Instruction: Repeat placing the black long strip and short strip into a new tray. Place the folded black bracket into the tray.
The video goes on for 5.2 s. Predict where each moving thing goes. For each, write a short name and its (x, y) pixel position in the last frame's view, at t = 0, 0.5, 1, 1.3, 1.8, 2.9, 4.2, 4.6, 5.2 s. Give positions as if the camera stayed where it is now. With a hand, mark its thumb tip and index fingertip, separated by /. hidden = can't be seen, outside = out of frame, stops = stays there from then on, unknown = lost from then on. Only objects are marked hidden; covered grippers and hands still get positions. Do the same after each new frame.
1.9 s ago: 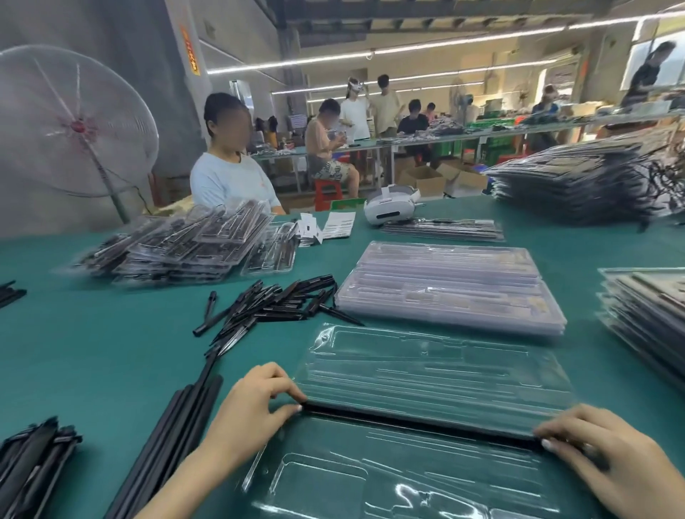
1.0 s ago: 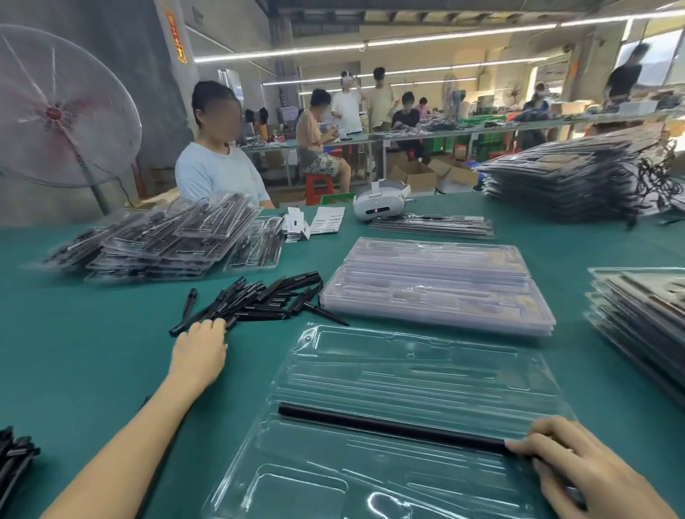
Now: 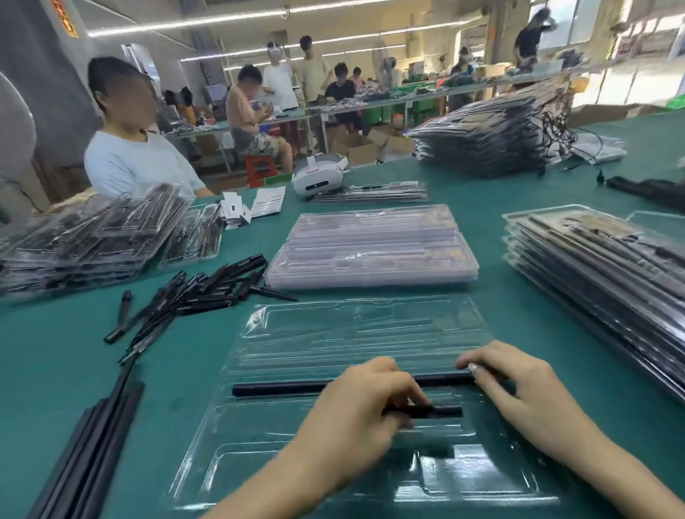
short black pointed strip: (420, 411) (433, 425) (412, 434) stops
left hand: (412, 415)/(430, 404) (415, 423)/(431, 421) (350, 415)/(378, 386) (121, 384)/(132, 374) outside outside unknown
right hand: (470, 374)/(456, 375) (467, 382)/(453, 385) (450, 429)/(432, 424) (358, 439)/(351, 443) (225, 493)/(219, 494) outside unknown

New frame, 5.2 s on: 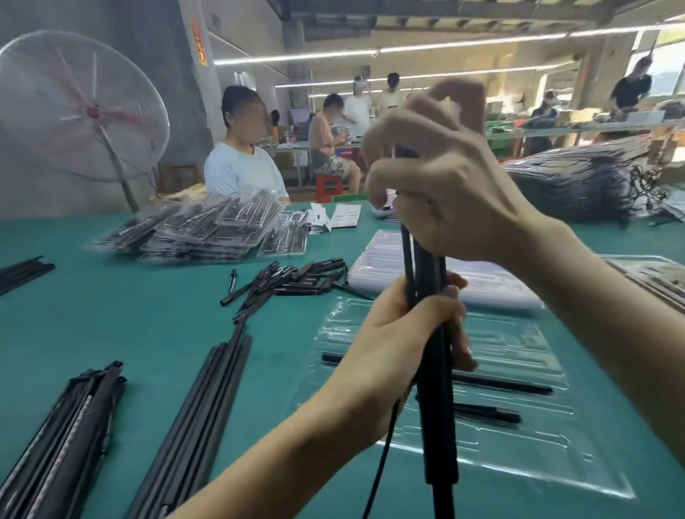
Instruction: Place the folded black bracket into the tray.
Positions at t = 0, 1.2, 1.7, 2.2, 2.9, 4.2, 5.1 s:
folded black bracket: hidden hidden hidden hidden (420, 374) (427, 390) (434, 392)

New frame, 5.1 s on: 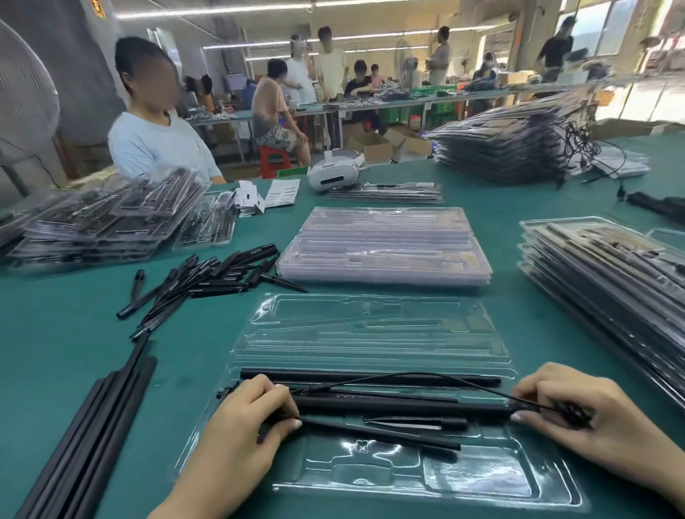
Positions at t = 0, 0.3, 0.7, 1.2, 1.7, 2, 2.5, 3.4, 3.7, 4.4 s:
left hand: (297, 430)/(296, 425) (270, 375)/(279, 371) (240, 418)/(254, 377) (251, 412)/(263, 379) (248, 409)/(259, 382) (237, 401)/(237, 406) (253, 407)/(270, 378) (258, 404)/(281, 373) (258, 406)/(275, 364) (294, 406)/(322, 376)
right hand: (512, 412)/(566, 418) (504, 404)/(536, 412) (505, 402)/(522, 407) (502, 400)/(533, 409) (506, 402)/(532, 408) (505, 402)/(536, 406) (508, 401)/(528, 409) (508, 399)/(523, 412) (507, 399)/(542, 414) (527, 401)/(588, 411)

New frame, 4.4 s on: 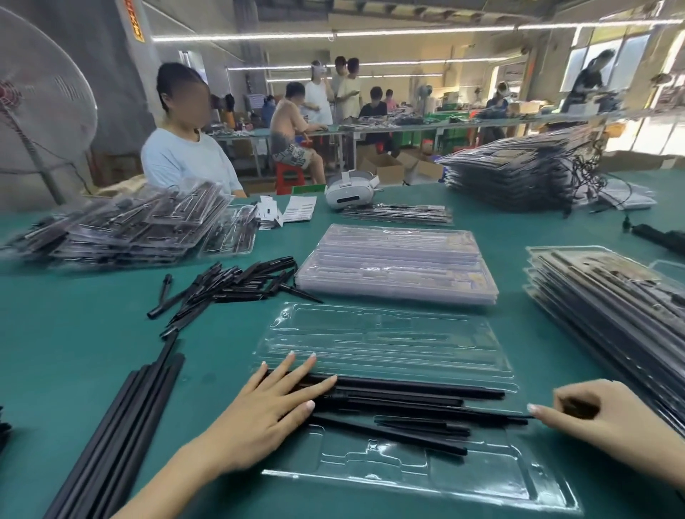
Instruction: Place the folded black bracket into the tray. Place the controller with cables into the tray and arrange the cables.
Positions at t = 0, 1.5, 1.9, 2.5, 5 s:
left hand: (312, 404)/(339, 378) (295, 417)/(326, 395) unknown
right hand: (528, 412)/(585, 425) (527, 400)/(543, 396) unknown

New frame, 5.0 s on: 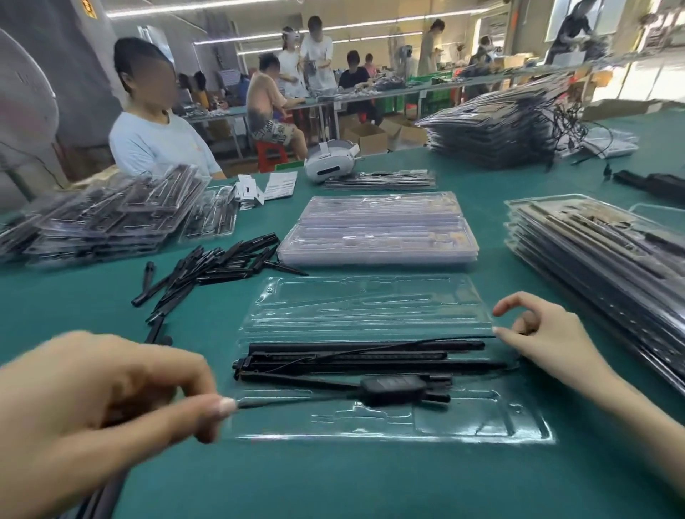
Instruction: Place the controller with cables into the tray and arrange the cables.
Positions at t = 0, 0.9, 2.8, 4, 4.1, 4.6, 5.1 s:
black controller with cable: hidden (362, 420) hidden (366, 421) (367, 421) (377, 422) (429, 420)

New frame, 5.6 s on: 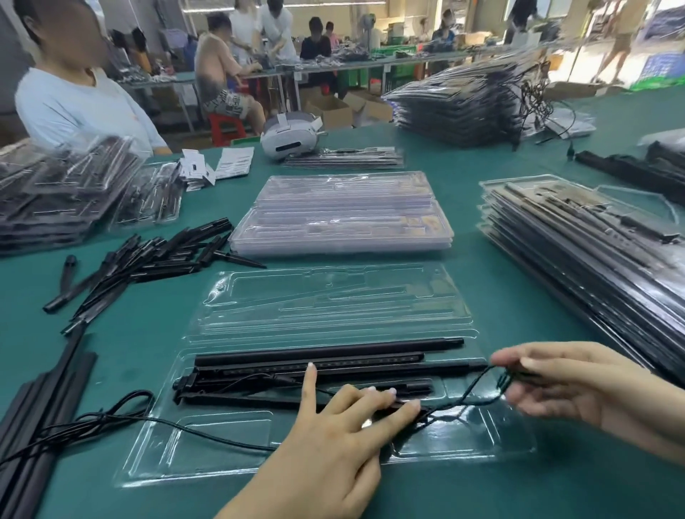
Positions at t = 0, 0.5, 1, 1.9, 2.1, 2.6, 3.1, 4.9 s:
black controller with cable: (412, 428) (405, 431) (385, 441) (310, 446) (306, 444) (331, 446) stops
left hand: (371, 472)/(411, 435) (371, 444)/(412, 397) (372, 428)/(413, 380) (432, 477)/(452, 403) (425, 445)/(439, 374) (270, 403)/(265, 395) (275, 432)/(271, 397) (431, 432)/(465, 476)
right hand: (512, 384)/(490, 371) (501, 398)/(472, 381) (456, 424)/(434, 420) (456, 440)/(449, 432) (449, 444)/(454, 434) (447, 412)/(453, 426) (444, 419)/(457, 438) (469, 293)/(464, 269)

